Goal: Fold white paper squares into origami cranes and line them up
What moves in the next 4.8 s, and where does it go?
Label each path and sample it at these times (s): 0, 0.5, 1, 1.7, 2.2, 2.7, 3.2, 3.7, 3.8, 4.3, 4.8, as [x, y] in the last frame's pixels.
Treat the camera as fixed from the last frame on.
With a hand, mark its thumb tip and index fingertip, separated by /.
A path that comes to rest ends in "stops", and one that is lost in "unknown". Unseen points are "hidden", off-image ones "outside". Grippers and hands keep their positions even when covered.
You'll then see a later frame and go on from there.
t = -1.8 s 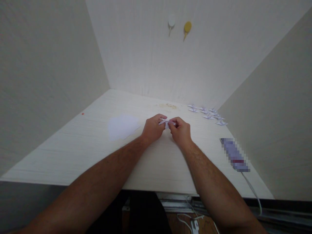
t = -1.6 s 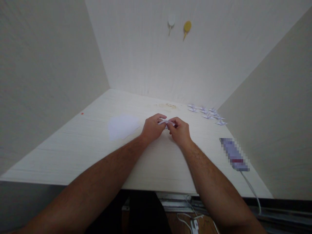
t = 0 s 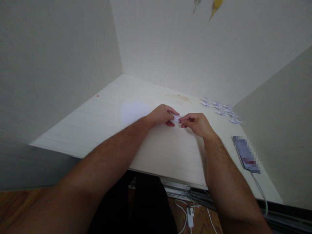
white folded paper crane: [176, 120] [180, 113] [179, 114] [180, 113] [179, 113] [178, 115] [177, 116] [181, 112] [181, 112] [181, 113] [179, 110]
left hand: [175, 119]/[179, 115] [177, 121]/[182, 110] [178, 117]/[176, 116] [179, 115]/[176, 115] [178, 111]/[175, 103] [175, 111]/[180, 110] [180, 110]/[176, 110] [180, 112]/[176, 109] [180, 112]/[177, 109] [181, 109]/[179, 107] [180, 109]/[180, 106]
right hand: [180, 121]/[179, 121] [182, 116]/[184, 116] [183, 115]/[185, 116] [181, 115]/[184, 117] [179, 116]/[182, 118] [181, 113]/[182, 110] [180, 115]/[178, 112] [186, 112]/[185, 110] [187, 111]/[185, 111] [188, 112]/[184, 110] [180, 113]/[183, 105]

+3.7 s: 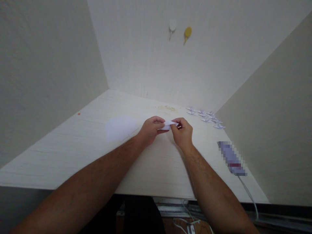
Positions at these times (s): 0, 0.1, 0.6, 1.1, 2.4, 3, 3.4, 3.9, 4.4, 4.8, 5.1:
left hand: [167, 125]/[163, 122] [167, 125]/[164, 122] [167, 122]/[166, 120] [166, 123]/[167, 119] [160, 128]/[166, 123] [161, 127]/[166, 122] [165, 128]/[168, 122] [165, 129]/[169, 123] [168, 127]/[169, 121] stops
right hand: [173, 124]/[172, 123] [173, 124]/[171, 123] [175, 124]/[170, 122] [167, 126]/[169, 118] [170, 129]/[167, 131] [169, 128]/[171, 121] [169, 127]/[169, 124] [169, 129]/[167, 125] [170, 126]/[170, 125] [170, 123]/[171, 121] [169, 123]/[170, 121]

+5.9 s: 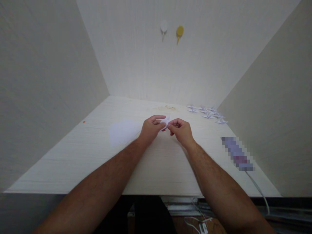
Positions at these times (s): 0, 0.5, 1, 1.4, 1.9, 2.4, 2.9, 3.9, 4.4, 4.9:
white folded paper crane: [166, 122] [165, 123] [166, 124] [165, 125] [165, 127] [166, 126] [167, 128] [168, 127] [167, 127] [168, 125]
left hand: [168, 124]/[166, 118] [169, 125]/[166, 121] [168, 124]/[166, 122] [168, 124]/[166, 124] [168, 124]/[167, 123] [170, 125]/[166, 125] [171, 128]/[166, 122] [172, 131]/[170, 121] [169, 130]/[168, 119] [172, 129]/[168, 122]
right hand: [167, 125]/[169, 126] [167, 126]/[168, 123] [167, 125]/[169, 125] [166, 126]/[168, 126] [167, 126]/[169, 126] [167, 125]/[170, 126] [168, 125]/[170, 125] [167, 127]/[168, 127] [174, 120]/[176, 120] [167, 125]/[171, 126]

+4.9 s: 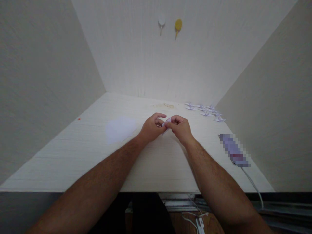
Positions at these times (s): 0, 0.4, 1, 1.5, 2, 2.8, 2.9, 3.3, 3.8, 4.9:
left hand: [170, 127]/[166, 119] [169, 125]/[165, 127] [168, 126]/[165, 128] [167, 126]/[163, 128] [165, 121]/[163, 124] [165, 122]/[162, 119] [165, 123]/[163, 120] [165, 120]/[160, 124] [164, 120]/[162, 122] [168, 124]/[166, 125]
right hand: [165, 122]/[169, 123] [166, 121]/[169, 122] [164, 122]/[167, 124] [171, 116]/[169, 125] [167, 122]/[169, 126] [166, 122]/[168, 120] [165, 122]/[168, 122] [164, 124]/[168, 128] [170, 121]/[169, 119] [167, 123]/[167, 124]

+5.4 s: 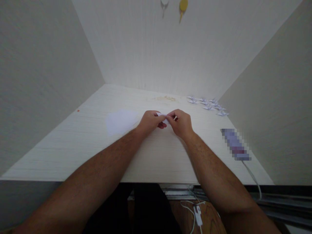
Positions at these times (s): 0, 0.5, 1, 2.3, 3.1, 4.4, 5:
left hand: [167, 118]/[166, 120] [166, 116]/[165, 119] [166, 115]/[164, 117] [164, 115]/[163, 117] [163, 111]/[158, 117] [169, 118]/[166, 117] [167, 120]/[166, 121]

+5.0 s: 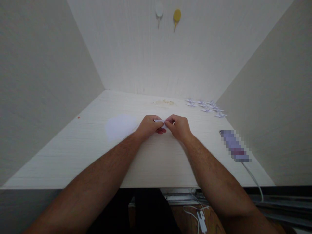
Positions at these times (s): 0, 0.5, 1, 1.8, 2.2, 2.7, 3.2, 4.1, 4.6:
right hand: [166, 122]/[166, 124] [166, 122]/[162, 123] [166, 121]/[163, 119] [165, 119]/[166, 119] [165, 120]/[166, 120] [165, 120]/[166, 121] [165, 121]/[166, 122] [165, 122]/[165, 124] [168, 117]/[170, 116]

